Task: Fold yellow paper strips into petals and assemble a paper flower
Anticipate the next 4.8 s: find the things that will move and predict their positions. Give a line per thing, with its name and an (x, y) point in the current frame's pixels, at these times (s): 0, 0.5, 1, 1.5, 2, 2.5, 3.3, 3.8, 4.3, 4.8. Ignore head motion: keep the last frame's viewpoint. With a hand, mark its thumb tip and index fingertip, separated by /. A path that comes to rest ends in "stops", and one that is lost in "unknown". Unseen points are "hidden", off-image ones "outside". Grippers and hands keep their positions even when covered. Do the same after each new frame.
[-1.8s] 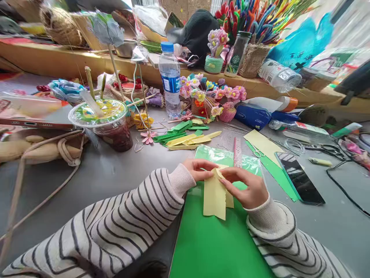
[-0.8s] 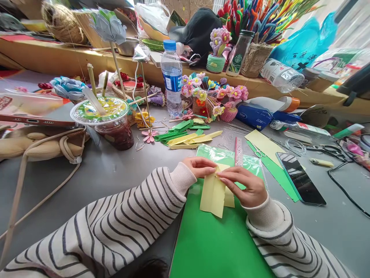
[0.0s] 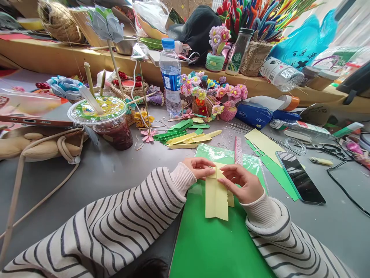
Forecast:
creased yellow paper strip: (216, 195) (222, 192) (226, 196) (226, 197) (227, 194) (227, 196) stops
left hand: (219, 172)/(216, 167) (218, 167)/(217, 169) (221, 177)/(219, 170) (221, 177)/(218, 171) (220, 173)/(219, 171) (222, 172)/(222, 175) stops
right hand: (220, 180)/(221, 172) (227, 178)/(223, 172) (231, 181)/(223, 175) stops

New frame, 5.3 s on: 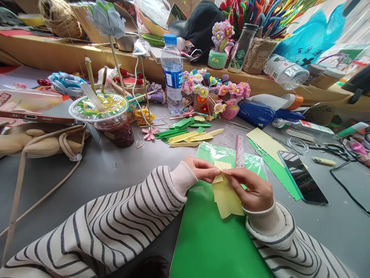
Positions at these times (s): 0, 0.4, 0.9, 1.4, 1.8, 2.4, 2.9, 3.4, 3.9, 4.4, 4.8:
creased yellow paper strip: (227, 196) (220, 199) (223, 202) (222, 203) (226, 203) (214, 207) stops
left hand: (223, 172)/(220, 173) (224, 177)/(220, 179) (225, 177)/(217, 166) (226, 180)/(214, 168) (227, 181)/(216, 169) (221, 187)/(213, 171) (222, 188)/(213, 172) (223, 186)/(213, 172) (221, 181)/(213, 173) (224, 188)/(214, 175) (224, 189)/(215, 175)
right hand: (230, 180)/(225, 173) (226, 178)/(223, 178) (227, 177)/(225, 177) (227, 178)/(223, 180) (227, 175)/(225, 178) (221, 181)/(220, 184) (221, 178)/(221, 183) (222, 179)/(221, 183) (223, 177)/(223, 181) (221, 178)/(220, 183) (221, 178)/(222, 185)

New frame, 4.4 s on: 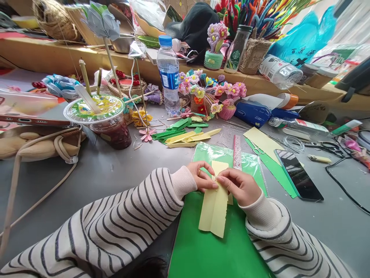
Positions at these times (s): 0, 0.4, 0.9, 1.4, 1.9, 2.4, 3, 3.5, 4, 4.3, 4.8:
creased yellow paper strip: (214, 207) (212, 207) (213, 208) (213, 207) (215, 207) (218, 210) (215, 201) (213, 206) (216, 202) (212, 204) (210, 199)
left hand: (221, 187)/(212, 175) (221, 189)/(212, 174) (221, 190)/(212, 175) (222, 187)/(212, 174) (219, 184)/(214, 175) (220, 189)/(210, 175) (220, 179)/(209, 166) (221, 184)/(208, 170) (218, 183)/(206, 168) stops

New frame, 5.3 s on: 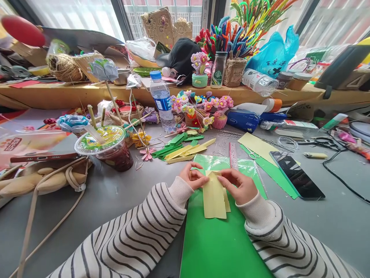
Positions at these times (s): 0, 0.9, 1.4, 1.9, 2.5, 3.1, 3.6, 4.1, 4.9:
creased yellow paper strip: (214, 196) (215, 199) (211, 198) (206, 201) (208, 209) (208, 205) (207, 205) (202, 187) (206, 155)
left hand: (211, 178)/(201, 169) (214, 178)/(209, 184) (209, 173)/(211, 181) (212, 176)/(211, 178) (219, 192)/(212, 176) (215, 183)/(209, 173) (216, 184)/(210, 185) (200, 167)/(199, 169) (198, 161)/(193, 164)
right hand: (219, 179)/(217, 176) (219, 182)/(215, 181) (223, 188)/(210, 178) (221, 187)/(210, 179) (216, 183)/(220, 190) (219, 182)/(220, 191) (217, 187)/(220, 194) (221, 179)/(226, 188) (221, 161)/(220, 162)

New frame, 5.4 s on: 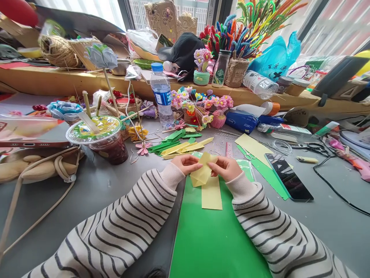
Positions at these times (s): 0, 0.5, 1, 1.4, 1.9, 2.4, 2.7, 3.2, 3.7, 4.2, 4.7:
creased yellow paper strip: (202, 170) (206, 171) (206, 172) (205, 172) (206, 172) (206, 175) (208, 175) (209, 177) (207, 175) (205, 179) (205, 179)
left hand: (205, 167)/(201, 163) (210, 166)/(204, 162) (210, 166)/(204, 162) (210, 166)/(204, 163) (210, 163)/(205, 162) (208, 162)/(206, 161) (208, 161)/(205, 165) (209, 160)/(209, 163) (208, 159)/(207, 161) (210, 162)/(205, 165) (209, 163)/(205, 165)
right hand: (209, 164)/(208, 166) (210, 160)/(211, 161) (210, 161)/(210, 163) (210, 161)/(211, 163) (211, 160)/(211, 162) (211, 161)/(211, 159) (213, 162)/(211, 161) (216, 167)/(207, 159) (211, 162)/(208, 156) (208, 166)/(207, 162) (210, 162)/(208, 163)

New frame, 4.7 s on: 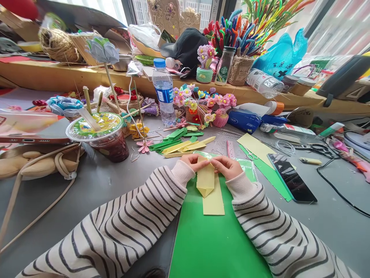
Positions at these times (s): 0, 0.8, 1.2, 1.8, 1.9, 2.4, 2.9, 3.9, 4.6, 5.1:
left hand: (211, 162)/(206, 164) (212, 162)/(208, 161) (212, 165)/(209, 163) (213, 166)/(211, 164) (214, 166)/(211, 164) (214, 166)/(209, 168) (213, 168)/(211, 166) (215, 171)/(213, 170) (215, 170)/(211, 170) (209, 159)/(207, 157)
right hand: (212, 162)/(209, 162) (213, 161)/(211, 163) (213, 161)/(211, 163) (213, 161)/(212, 163) (213, 161)/(212, 163) (212, 161)/(212, 164) (212, 161)/(213, 164) (214, 159)/(215, 166) (213, 160)/(217, 169) (212, 162)/(213, 166)

